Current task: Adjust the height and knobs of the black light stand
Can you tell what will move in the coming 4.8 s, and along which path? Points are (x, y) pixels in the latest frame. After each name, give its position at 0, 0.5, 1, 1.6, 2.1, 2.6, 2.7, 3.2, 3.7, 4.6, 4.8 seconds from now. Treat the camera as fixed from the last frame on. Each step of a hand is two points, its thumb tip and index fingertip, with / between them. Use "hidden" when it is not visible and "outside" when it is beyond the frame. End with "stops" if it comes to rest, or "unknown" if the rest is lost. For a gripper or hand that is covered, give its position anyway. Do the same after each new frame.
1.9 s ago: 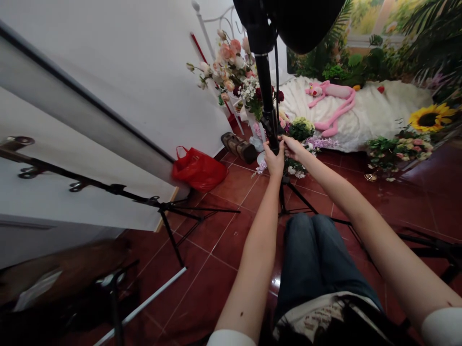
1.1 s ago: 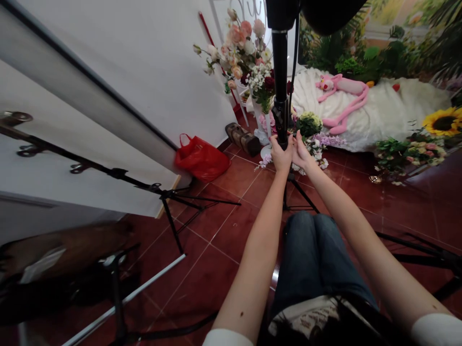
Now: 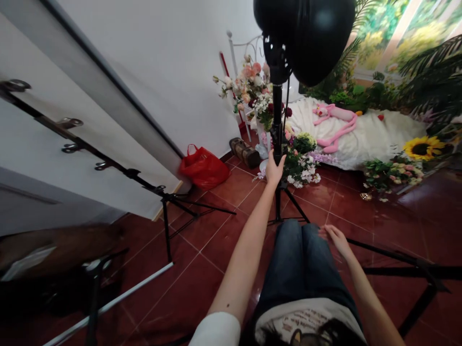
black light stand with round reflector lamp: (278, 136) (418, 198) stops
black light stand with rectangular LED panel: (437, 273) (437, 273) outside outside outside outside outside outside outside outside outside
left hand: (284, 156)/(276, 152) (350, 202)/(349, 197) outside outside outside outside outside outside outside outside outside
right hand: (325, 226)/(323, 229) (420, 265)/(407, 262) outside outside outside outside outside outside unknown

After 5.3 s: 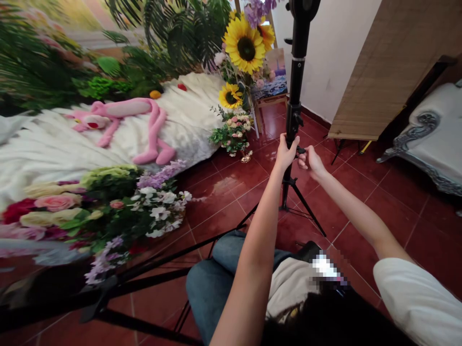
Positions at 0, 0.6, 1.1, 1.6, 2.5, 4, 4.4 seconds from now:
black light stand with round reflector lamp: (36, 306) (36, 306) (36, 306) (36, 306) (36, 306) outside outside
black light stand with rectangular LED panel: (292, 129) (291, 128) (291, 127) (291, 130) (280, 186) stops
left hand: (298, 136)/(293, 137) (298, 137)/(293, 138) (298, 136)/(293, 138) (277, 161)/(279, 162) outside outside outside
right hand: (305, 143)/(305, 157) (296, 149)/(303, 155) (301, 138)/(296, 159) (302, 135)/(298, 157) (69, 315)/(108, 304) unknown

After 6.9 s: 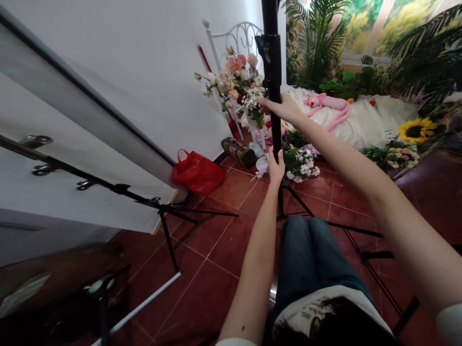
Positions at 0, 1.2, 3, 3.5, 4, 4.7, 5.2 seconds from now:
black light stand with round reflector lamp: (276, 133) (276, 130) (283, 129) (293, 132) outside stops
black light stand with rectangular LED panel: (383, 255) (383, 255) (383, 255) (383, 255) (383, 255) outside outside
left hand: (280, 150)/(275, 146) (280, 151)/(275, 146) (280, 151)/(276, 147) (280, 152)/(273, 149) (370, 183)/(366, 185) outside outside

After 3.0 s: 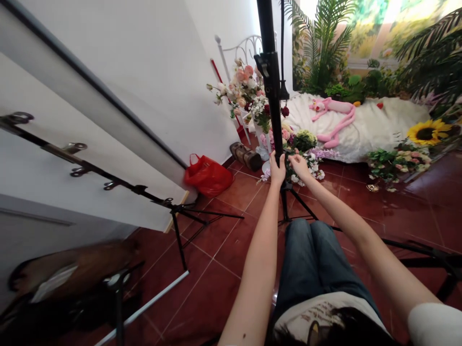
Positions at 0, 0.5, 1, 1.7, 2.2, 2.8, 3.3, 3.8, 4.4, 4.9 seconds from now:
black light stand with round reflector lamp: (277, 135) (290, 136) outside stops
black light stand with rectangular LED panel: (442, 259) (442, 259) (442, 259) outside outside outside outside outside outside outside
left hand: (282, 154)/(278, 151) (282, 156)/(275, 152) (374, 186)/(371, 188) outside outside outside outside outside outside outside

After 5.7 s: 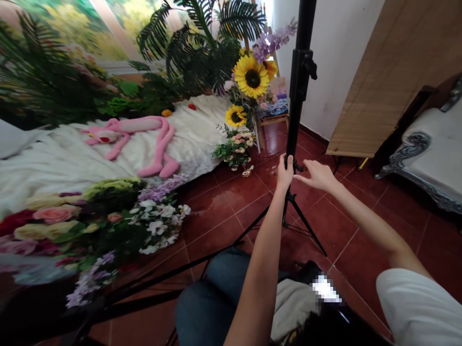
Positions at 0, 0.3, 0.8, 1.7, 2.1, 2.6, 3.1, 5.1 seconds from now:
black light stand with rectangular LED panel: (292, 142) (292, 142) (294, 142) (295, 143) (307, 140) outside stops
left hand: (290, 155)/(291, 155) (290, 155)/(291, 155) (290, 154)/(291, 155) (290, 155)/(291, 156) (290, 155)/(290, 157) (182, 212)/(190, 213) outside outside
right hand: (293, 174)/(303, 170) (301, 163)/(300, 178) (300, 165)/(300, 176) (301, 159)/(296, 181) (300, 159)/(295, 179) (297, 174)/(287, 188) (165, 264)/(189, 273) outside

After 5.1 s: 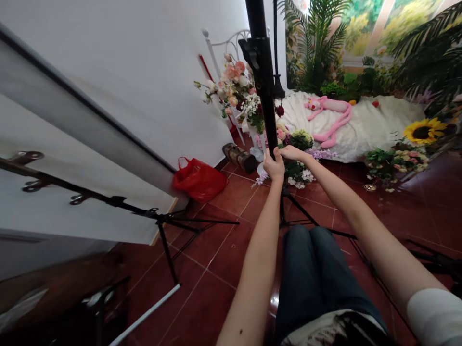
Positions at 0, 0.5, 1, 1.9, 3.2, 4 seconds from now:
left hand: (272, 147)/(274, 150) (273, 147)/(275, 150) (273, 147)/(275, 151) (274, 147)/(277, 152) (286, 151)/(272, 145) (284, 156)/(275, 148)
right hand: (274, 152)/(284, 156) (273, 149)/(283, 159) (272, 154)/(280, 155) (292, 157)/(290, 160) (248, 77)/(257, 54) (257, 138)/(264, 121)

